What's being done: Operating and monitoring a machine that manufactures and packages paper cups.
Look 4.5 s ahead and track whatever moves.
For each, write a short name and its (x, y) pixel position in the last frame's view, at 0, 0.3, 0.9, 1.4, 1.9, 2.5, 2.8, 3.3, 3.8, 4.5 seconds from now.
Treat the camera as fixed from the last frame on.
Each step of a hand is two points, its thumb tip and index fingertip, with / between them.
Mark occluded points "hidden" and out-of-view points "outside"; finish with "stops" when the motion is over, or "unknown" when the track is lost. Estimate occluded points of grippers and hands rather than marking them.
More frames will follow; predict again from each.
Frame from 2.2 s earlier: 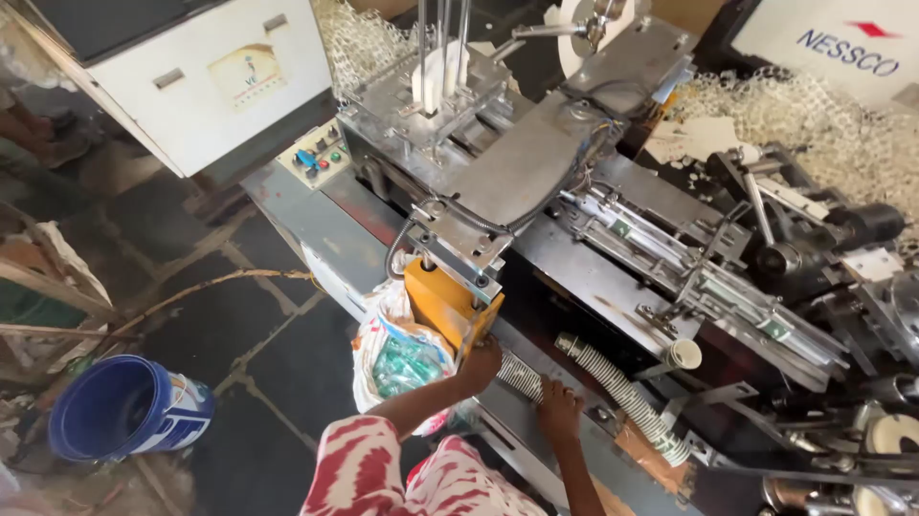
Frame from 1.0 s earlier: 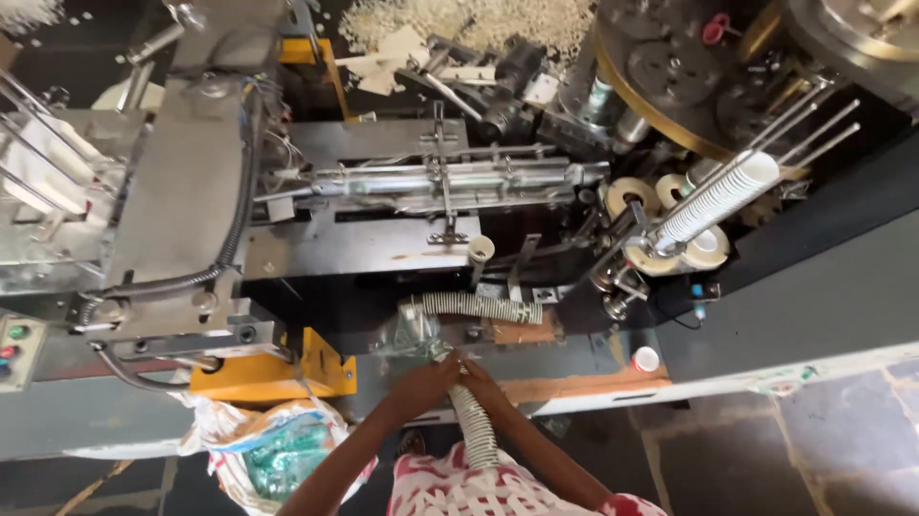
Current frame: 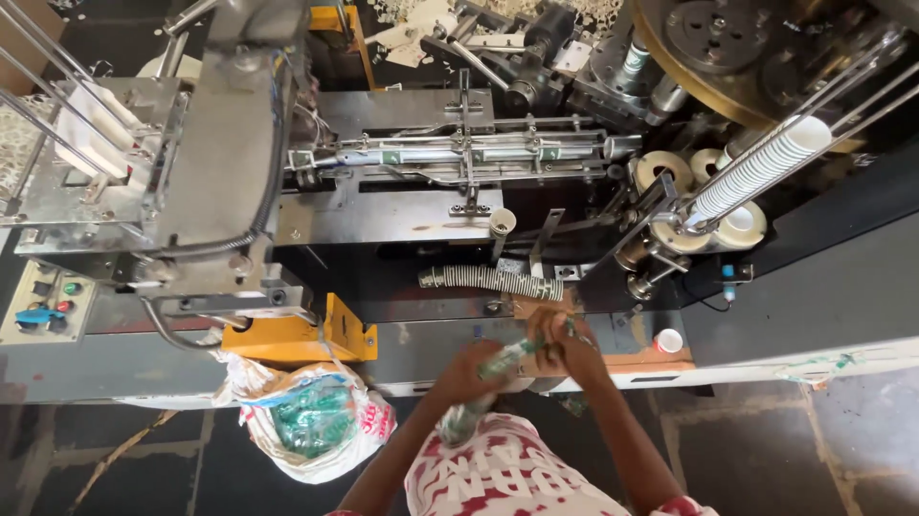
stack of green-printed paper cups: (478, 394) (467, 410) (532, 392) (521, 401) (548, 389) hidden hidden hidden hidden hidden
clear green-printed plastic sleeve: (495, 373) (478, 392) (531, 386) (523, 396) (553, 384) hidden hidden hidden hidden hidden
stack of green-printed paper cups: (758, 171) (758, 171) (758, 171) (758, 171) (758, 171) (758, 171) (758, 171) (758, 171) (758, 171) (732, 162)
left hand: (505, 380)/(500, 346) (498, 344)/(493, 335) (520, 368)/(518, 369) (526, 379)/(517, 383) (548, 378)/(546, 371) (454, 447)/(442, 434) (472, 436)/(461, 419) (466, 435)/(457, 418) (473, 442)/(463, 423) (475, 440)/(465, 420)
right hand: (532, 347)/(531, 357) (523, 352)/(529, 334) (530, 366)/(532, 371) (522, 378)/(526, 358) (540, 385)/(538, 368) (621, 423)/(624, 421) (785, 190)/(780, 164) (819, 202)/(801, 203) (717, 165)/(844, 121) (660, 215)/(713, 167)

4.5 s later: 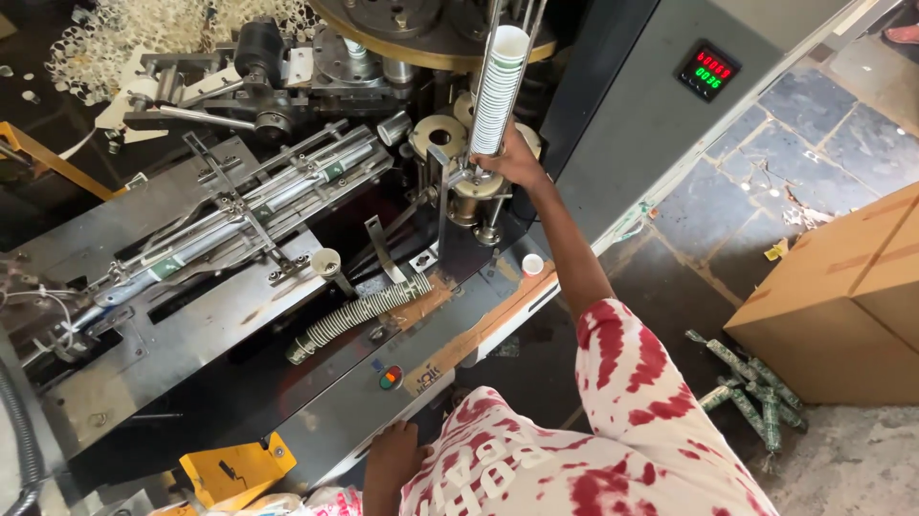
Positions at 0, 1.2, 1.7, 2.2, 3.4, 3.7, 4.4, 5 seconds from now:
stack of green-printed paper cups: (497, 92) hidden (378, 304) (369, 328) (285, 384) stops
clear green-printed plastic sleeve: hidden hidden hidden hidden hidden (390, 425) (413, 389) (419, 406)
left hand: (432, 452)/(413, 439) (422, 447)/(403, 435) (389, 321)/(376, 245) (383, 370)/(364, 338) (365, 456)/(359, 462) (388, 439)/(374, 441) (336, 431)/(343, 428) (411, 400)/(414, 386)
right hand: (475, 160)/(493, 99) (512, 45)/outside (484, 365)/(447, 326) (444, 298)/(443, 305) (396, 436)/(370, 393) (397, 391)/(399, 399) (492, 332)/(491, 328) (433, 398)/(425, 393)

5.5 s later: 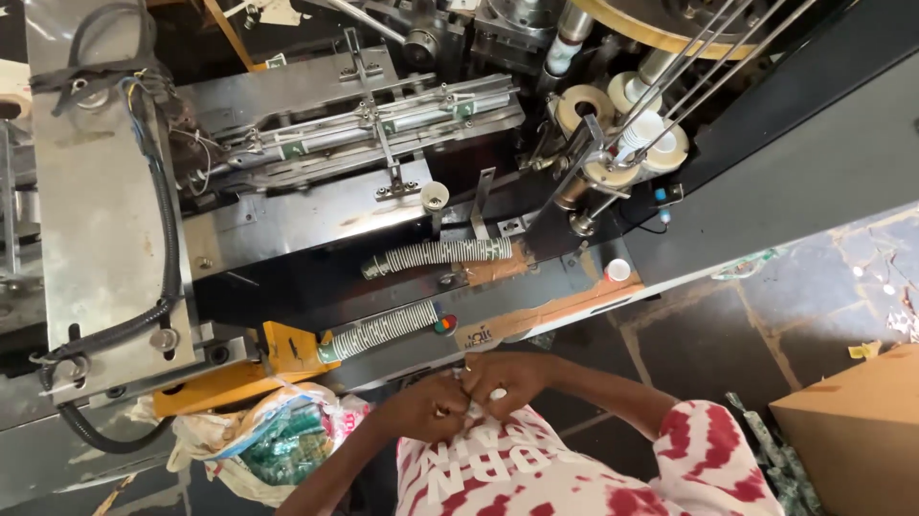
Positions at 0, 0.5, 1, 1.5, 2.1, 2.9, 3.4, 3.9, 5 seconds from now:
stack of green-printed paper cups: (381, 330) (381, 330) (381, 330) (381, 330) (371, 326) (436, 355) (444, 374) (414, 381) (429, 374)
clear green-printed plastic sleeve: (472, 407) (479, 423) (466, 404) (457, 402) (407, 375) (391, 331) (399, 326) (380, 343) (434, 367)
left hand: (462, 424)/(446, 424) (457, 440)/(444, 435) (437, 398)/(432, 403) (446, 396)/(446, 390) (369, 370)/(375, 353) (383, 317)/(385, 289) (402, 352)/(407, 321) (437, 412)/(427, 377) (435, 359)/(426, 333)
right hand: (491, 415)/(493, 410) (502, 427)/(511, 407) (511, 405)/(518, 391) (477, 407)/(489, 395) (425, 329)/(422, 307) (417, 323)/(409, 298) (418, 341)/(410, 321) (459, 407)/(431, 368) (439, 362)/(435, 359)

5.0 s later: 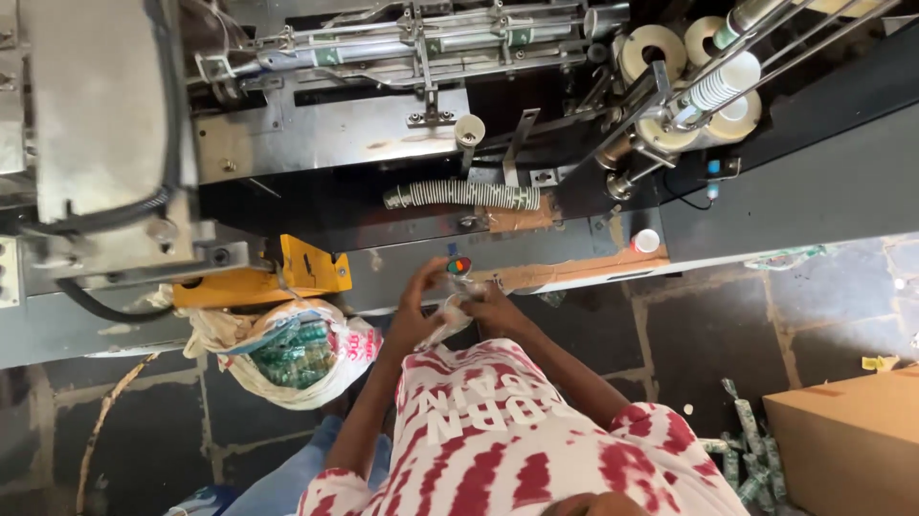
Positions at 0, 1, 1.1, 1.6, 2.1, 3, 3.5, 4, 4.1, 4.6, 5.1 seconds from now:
stack of green-printed paper cups: (448, 321) hidden hidden (486, 311) (475, 307) (526, 316) (708, 372) hidden hidden hidden hidden
clear green-printed plastic sleeve: (452, 312) (449, 305) (459, 316) (482, 304) (474, 296) (524, 310) (704, 370) hidden hidden hidden hidden
left hand: (455, 306)/(450, 278) (432, 291)/(432, 299) (450, 312)/(453, 303) (457, 293)/(456, 299) (476, 283)/(480, 286) (512, 278)/(513, 276) (488, 327)/(485, 309) (428, 346)/(419, 324) (399, 344)/(385, 350) (327, 344)/(326, 354) (326, 342)/(325, 340)
right hand: (459, 308)/(455, 305) (471, 316)/(468, 303) (471, 305)/(468, 299) (477, 286)/(474, 292) (477, 285)/(478, 269) (512, 295)/(519, 283) (565, 314)/(573, 306) (423, 132)/(420, 115) (429, 133)/(421, 116) (437, 308)/(431, 306) (375, 343)/(370, 331)

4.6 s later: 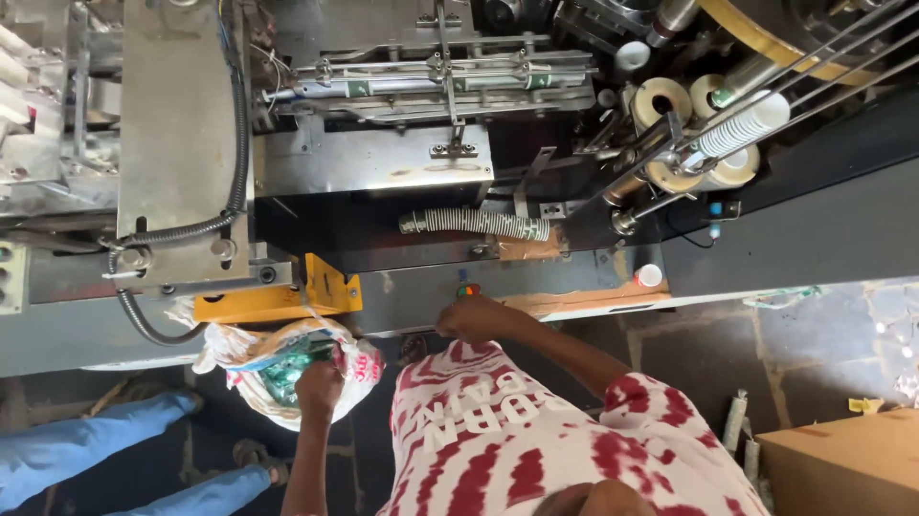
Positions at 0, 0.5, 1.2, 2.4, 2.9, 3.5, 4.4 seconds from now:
clear green-printed plastic sleeve: hidden hidden (249, 431) (520, 275) (504, 278) (494, 341) (423, 289)
left hand: (333, 364)/(331, 374) (334, 362)/(333, 360) (286, 392)/(271, 404) (435, 303)/(438, 294) (478, 305)/(484, 299) (476, 374)/(461, 365) (412, 229)/(406, 210)
right hand: (450, 334)/(444, 332) (386, 366)/(382, 354) (321, 392)/(308, 356) (554, 265)/(559, 276) (508, 289)/(513, 287) (509, 368)/(527, 357) (496, 256)/(510, 232)

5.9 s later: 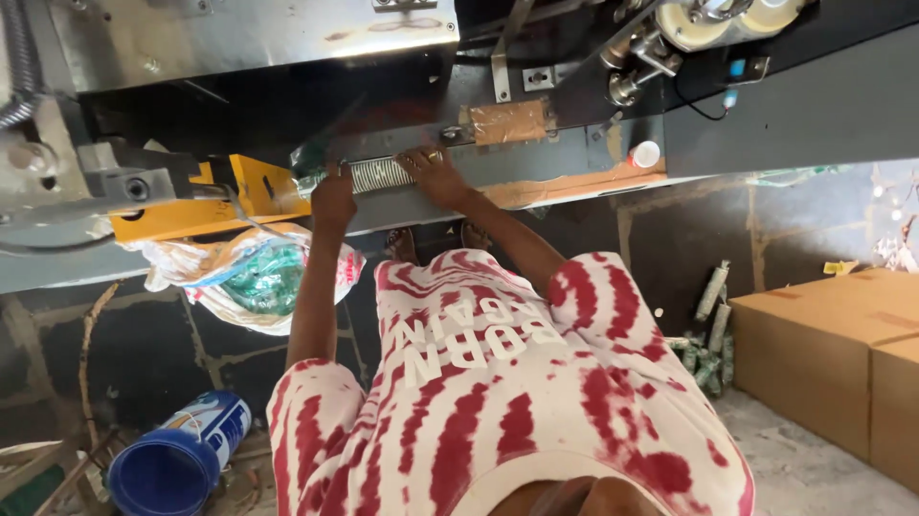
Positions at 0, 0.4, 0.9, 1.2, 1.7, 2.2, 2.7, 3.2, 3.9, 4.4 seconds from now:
curved stack of paper cups: (375, 175) (397, 172) (375, 183) (405, 171) (427, 175) (403, 251) (473, 242) (454, 258) (453, 267) hidden
clear green-printed plastic sleeve: (310, 161) (326, 122) (339, 129) (339, 129) (360, 174) (402, 253) (497, 214) (470, 237) (450, 249) (472, 254)
short stack of paper cups: hidden hidden (503, 159) (636, 161) (632, 170) stops
left hand: (351, 192)/(349, 170) (350, 188)/(346, 163) (442, 188)/(439, 158) (392, 194)/(384, 153) (410, 214)/(393, 185) (475, 206)/(491, 178) (481, 255)/(474, 219) (447, 227)/(447, 223) (442, 234)/(447, 243) (459, 250)/(467, 238)
right hand: (428, 184)/(408, 153) (436, 166)/(441, 161) (505, 165)/(522, 159) (617, 170)/(640, 155) (461, 175)/(455, 166) (446, 252)/(437, 232) (488, 195)/(499, 201) (487, 235)/(482, 240) (448, 237)/(447, 233) (473, 244)/(468, 226)

